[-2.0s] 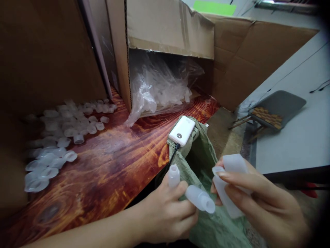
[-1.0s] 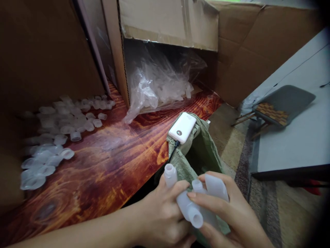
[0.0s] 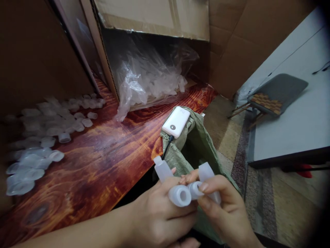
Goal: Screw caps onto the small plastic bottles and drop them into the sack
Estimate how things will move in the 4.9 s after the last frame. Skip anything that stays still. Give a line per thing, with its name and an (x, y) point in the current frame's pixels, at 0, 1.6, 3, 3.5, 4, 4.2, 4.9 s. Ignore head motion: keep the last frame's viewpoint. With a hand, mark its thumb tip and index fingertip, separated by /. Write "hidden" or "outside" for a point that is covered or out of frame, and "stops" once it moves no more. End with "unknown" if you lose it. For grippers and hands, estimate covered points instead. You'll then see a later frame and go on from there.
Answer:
bunch of small translucent plastic bottles: (173, 185) (171, 172) hidden (162, 167) (167, 165) (164, 163) (164, 157)
small translucent plastic bottle: hidden hidden hidden (178, 91) (188, 162) (185, 162) (183, 157)
left hand: (201, 246)/(196, 222) (190, 231)/(195, 210) unknown
right hand: (201, 196)/(202, 194) (198, 210)/(179, 211) (172, 90)/(174, 89) (177, 96)/(177, 93) (189, 168)/(181, 160) (186, 170)/(177, 161) (162, 95)/(165, 93)

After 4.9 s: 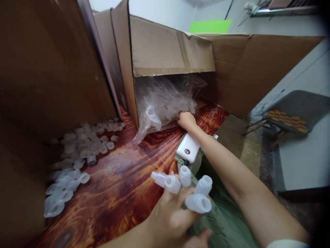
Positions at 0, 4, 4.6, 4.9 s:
bunch of small translucent plastic bottles: (183, 186) hidden (118, 197) (107, 181)
small translucent plastic bottle: (203, 188) hidden (139, 185) (121, 163)
right hand: (175, 117)/(178, 115) (190, 121)/(192, 117) (165, 121)/(167, 119) (146, 154)/(137, 144)

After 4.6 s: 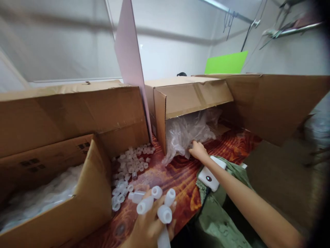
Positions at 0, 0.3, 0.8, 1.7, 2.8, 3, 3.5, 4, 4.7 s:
bunch of small translucent plastic bottles: (156, 204) (148, 192) (146, 191) (148, 193) (148, 190) (146, 189) (144, 191) stops
small translucent plastic bottle: (169, 198) (157, 180) (154, 177) (156, 180) hidden hidden hidden hidden hidden
small translucent plastic bottle: hidden (172, 173) (176, 183) (167, 206) hidden hidden hidden hidden hidden
small translucent plastic bottle: hidden hidden hidden (160, 176) (160, 176) (160, 176) (160, 176) (162, 180) (165, 205)
left hand: (167, 215)/(176, 206) (160, 200)/(163, 187) (159, 196)/(161, 182) (162, 204)/(163, 186) (158, 198)/(158, 183) (155, 198)/(155, 182) (155, 200)/(154, 187) (154, 197)/(153, 186) (153, 199)/(153, 187)
right hand: (187, 147)/(189, 145) (172, 176)/(166, 166) (173, 186)/(172, 175) (159, 199)/(161, 206) (163, 193)/(161, 184) (162, 193)/(160, 184) (161, 199)/(159, 192) (161, 184)/(159, 176) (170, 215)/(165, 205)

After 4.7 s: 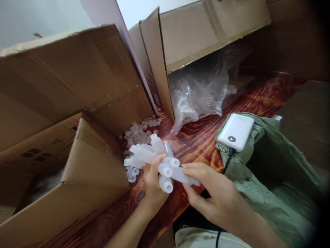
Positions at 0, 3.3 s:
right hand: (191, 185)/(184, 177) (151, 132)/(154, 131)

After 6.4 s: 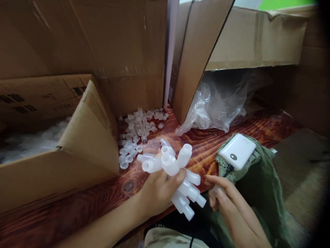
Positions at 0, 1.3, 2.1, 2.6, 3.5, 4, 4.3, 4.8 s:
bunch of small translucent plastic bottles: (175, 175) (174, 177) (173, 173) (177, 176) (174, 167) stops
small translucent screw cap: (216, 189) (204, 206) (201, 200) (202, 210) (202, 185) (200, 195) stops
small translucent screw cap: hidden hidden hidden hidden (215, 192) (213, 197) (212, 200) hidden
left hand: (185, 186)/(185, 173) (183, 186)/(184, 174) (187, 186)/(182, 171) (182, 184)/(186, 176) (183, 178)/(182, 167) stops
right hand: (216, 189)/(207, 179) (207, 214)/(209, 201) unknown

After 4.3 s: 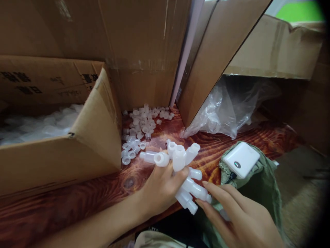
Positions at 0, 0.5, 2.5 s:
small translucent screw cap: (219, 207) hidden (199, 215)
right hand: (204, 202)/(202, 187) (205, 204)/(200, 190) (197, 220)/(200, 209)

